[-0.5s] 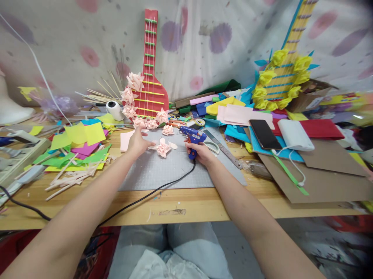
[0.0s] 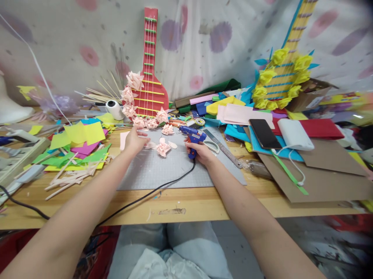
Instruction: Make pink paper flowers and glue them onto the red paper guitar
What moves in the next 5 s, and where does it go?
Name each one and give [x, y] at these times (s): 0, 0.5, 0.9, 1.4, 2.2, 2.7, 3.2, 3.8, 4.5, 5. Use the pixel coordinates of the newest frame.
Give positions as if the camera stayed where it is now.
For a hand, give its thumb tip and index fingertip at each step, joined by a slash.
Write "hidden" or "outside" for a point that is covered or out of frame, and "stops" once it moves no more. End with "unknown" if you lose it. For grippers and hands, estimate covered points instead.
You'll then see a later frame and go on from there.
blue hot glue gun: [194, 136] [194, 137] [195, 137] [194, 136] [181, 144] [181, 144] [181, 145] [183, 143] [192, 138] [193, 136]
pink paper petal: hidden [141, 142] [145, 142] [150, 136] [152, 146] [153, 146] [153, 147] [154, 147] [134, 144] hidden
left hand: [151, 140]/[144, 129] [140, 146]/[145, 137] [144, 142]/[148, 141] [145, 140]/[146, 140] [151, 150]/[148, 151] [153, 150]/[149, 151] [154, 150]/[149, 152] [154, 152]/[150, 153] [138, 143]/[135, 141] [124, 126]/[123, 126]
right hand: [186, 143]/[185, 141] [185, 143]/[185, 142] [185, 143]/[185, 142] [186, 143]/[185, 140] [174, 150]/[177, 152] [173, 151]/[175, 151] [173, 152]/[173, 149] [175, 149]/[176, 150] [183, 140]/[183, 145] [184, 141]/[186, 141]

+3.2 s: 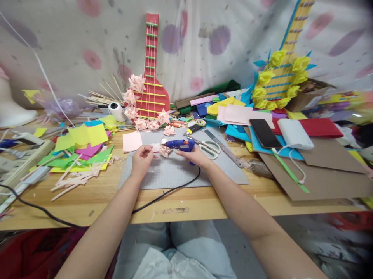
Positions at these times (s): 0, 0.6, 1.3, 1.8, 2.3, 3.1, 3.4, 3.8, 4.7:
blue hot glue gun: [183, 145] [185, 143] [194, 139] [195, 136] [195, 137] [199, 134] [196, 134] [195, 135] [192, 135]
long translucent glue stick: hidden hidden hidden hidden hidden [153, 129] [179, 144] [179, 142] [176, 146]
pink paper petal: [156, 147] [156, 148] [136, 145] hidden hidden hidden hidden hidden hidden
left hand: [156, 150]/[152, 152] [156, 152]/[153, 153] [141, 143]/[137, 142] [126, 127]/[125, 128] [123, 125]/[123, 126] [142, 137]/[142, 141] [171, 151]/[171, 158] [172, 149]/[171, 156] [172, 154]/[171, 159]
right hand: [175, 152]/[175, 149] [177, 149]/[178, 151] [185, 141]/[185, 145] [186, 141]/[187, 141] [186, 142]/[188, 142] [191, 139]/[197, 134] [190, 143]/[196, 137] [190, 143]/[195, 137] [189, 145]/[192, 136]

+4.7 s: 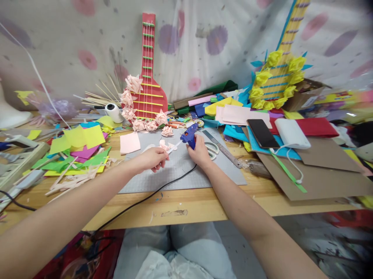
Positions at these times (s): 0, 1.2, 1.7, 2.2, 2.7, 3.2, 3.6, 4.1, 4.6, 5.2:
blue hot glue gun: [190, 136] [197, 133] [192, 137] [192, 138] [182, 144] [179, 146] [178, 146] [178, 146] [177, 145] [188, 139]
long translucent glue stick: [174, 147] [240, 153] [236, 144] [235, 146] [225, 142] [222, 142] [221, 142] [220, 142] [220, 143] [220, 146]
pink paper petal: hidden hidden [146, 150] [145, 142] [151, 147] [153, 148] [153, 147] [153, 148] [153, 148] [159, 151]
left hand: [170, 156]/[169, 160] [153, 142]/[154, 142] [148, 152]/[143, 150] [147, 144]/[145, 144] [154, 148]/[151, 152] [157, 150]/[154, 154] [157, 150]/[154, 154] [156, 151]/[154, 154] [157, 151]/[155, 155] [164, 154]/[162, 156]
right hand: [187, 146]/[191, 137] [195, 139]/[192, 135] [188, 142]/[185, 143] [186, 141]/[184, 144] [176, 148]/[178, 151] [173, 151]/[175, 154] [172, 151]/[178, 157] [172, 151]/[177, 157] [171, 151]/[176, 156] [186, 140]/[182, 146]

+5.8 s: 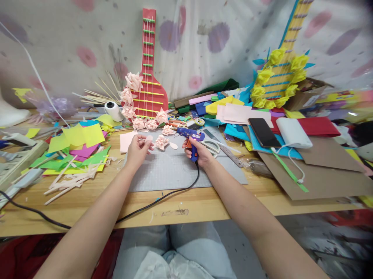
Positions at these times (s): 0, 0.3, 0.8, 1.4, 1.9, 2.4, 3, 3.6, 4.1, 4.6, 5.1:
blue hot glue gun: [192, 136] [195, 137] [195, 137] [192, 138] [185, 142] [183, 144] [183, 144] [183, 143] [182, 144] [186, 141] [196, 136]
long translucent glue stick: [228, 150] [230, 152] [230, 152] [235, 145] [230, 147] [227, 144] [227, 144] [227, 145] [226, 144] [229, 145] [234, 149]
pink paper petal: [149, 139] [153, 140] [154, 143] [158, 143] [158, 142] [159, 142] [159, 142] [160, 141] [159, 142] [160, 141] [157, 123]
left hand: [152, 140]/[147, 139] [157, 142]/[154, 140] [156, 147]/[156, 144] [156, 146]/[156, 142] [154, 149]/[154, 145] [155, 147]/[156, 144] [156, 146]/[156, 144] [157, 148]/[156, 145] [156, 147]/[156, 144] [157, 148]/[156, 145] [159, 137]/[159, 128]
right hand: [189, 138]/[185, 143] [192, 134]/[188, 142] [192, 134]/[189, 141] [186, 141]/[183, 147] [178, 147]/[180, 153] [176, 150]/[178, 153] [176, 149]/[179, 153] [177, 148]/[180, 153] [176, 150]/[182, 156] [179, 146]/[180, 152] [191, 135]/[189, 142]

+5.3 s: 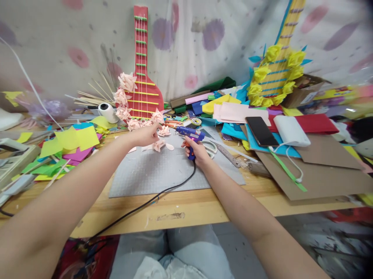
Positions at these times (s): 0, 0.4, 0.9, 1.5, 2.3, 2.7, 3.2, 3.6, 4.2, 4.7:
blue hot glue gun: [192, 136] [192, 136] [192, 136] [193, 136] [193, 136] [192, 136] [188, 138] [175, 148] [172, 149] [171, 150]
long translucent glue stick: [230, 148] [229, 147] [230, 147] [231, 147] [231, 147] [231, 149] [229, 148] [220, 147] [218, 149] [217, 150]
left hand: [156, 140]/[161, 132] [158, 141]/[161, 129] [157, 142]/[159, 129] [162, 142]/[156, 130] [161, 142]/[154, 133] [141, 144]/[139, 141] [142, 146]/[141, 147] [149, 153]/[148, 156] stops
right hand: [186, 137]/[184, 143] [186, 136]/[184, 143] [187, 136]/[185, 142] [187, 135]/[185, 142] [187, 135]/[185, 142] [185, 137]/[184, 143] [181, 140]/[181, 146] [169, 154]/[171, 156] [167, 156]/[170, 159] [166, 155]/[169, 159]

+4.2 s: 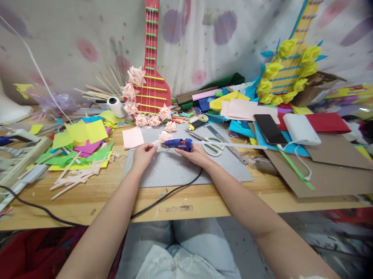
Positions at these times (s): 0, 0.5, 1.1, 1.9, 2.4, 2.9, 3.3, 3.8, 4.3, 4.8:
blue hot glue gun: [181, 144] [180, 144] [180, 144] [180, 144] [178, 145] [179, 144] [181, 143] [198, 134] stops
long translucent glue stick: [227, 145] [227, 145] [227, 146] [228, 145] [224, 144] [226, 146] [228, 147] [236, 145] stops
pink paper petal: [157, 143] [156, 142] [157, 142] [156, 142] [157, 143] [157, 142] [158, 143] [153, 142] [161, 135] [164, 127]
left hand: [158, 146]/[157, 149] [158, 146]/[157, 150] [158, 147]/[157, 150] [156, 146]/[156, 148] [157, 146]/[157, 148] [156, 147]/[157, 148] [157, 147]/[157, 148] [155, 142]/[152, 144] [163, 135]/[161, 133] [162, 130]/[165, 129]
right hand: [175, 151]/[178, 154] [174, 150]/[177, 154] [174, 150]/[175, 152] [175, 150]/[177, 151] [173, 151]/[174, 153] [174, 150]/[175, 152] [175, 148]/[176, 150] [192, 133]/[192, 141] stops

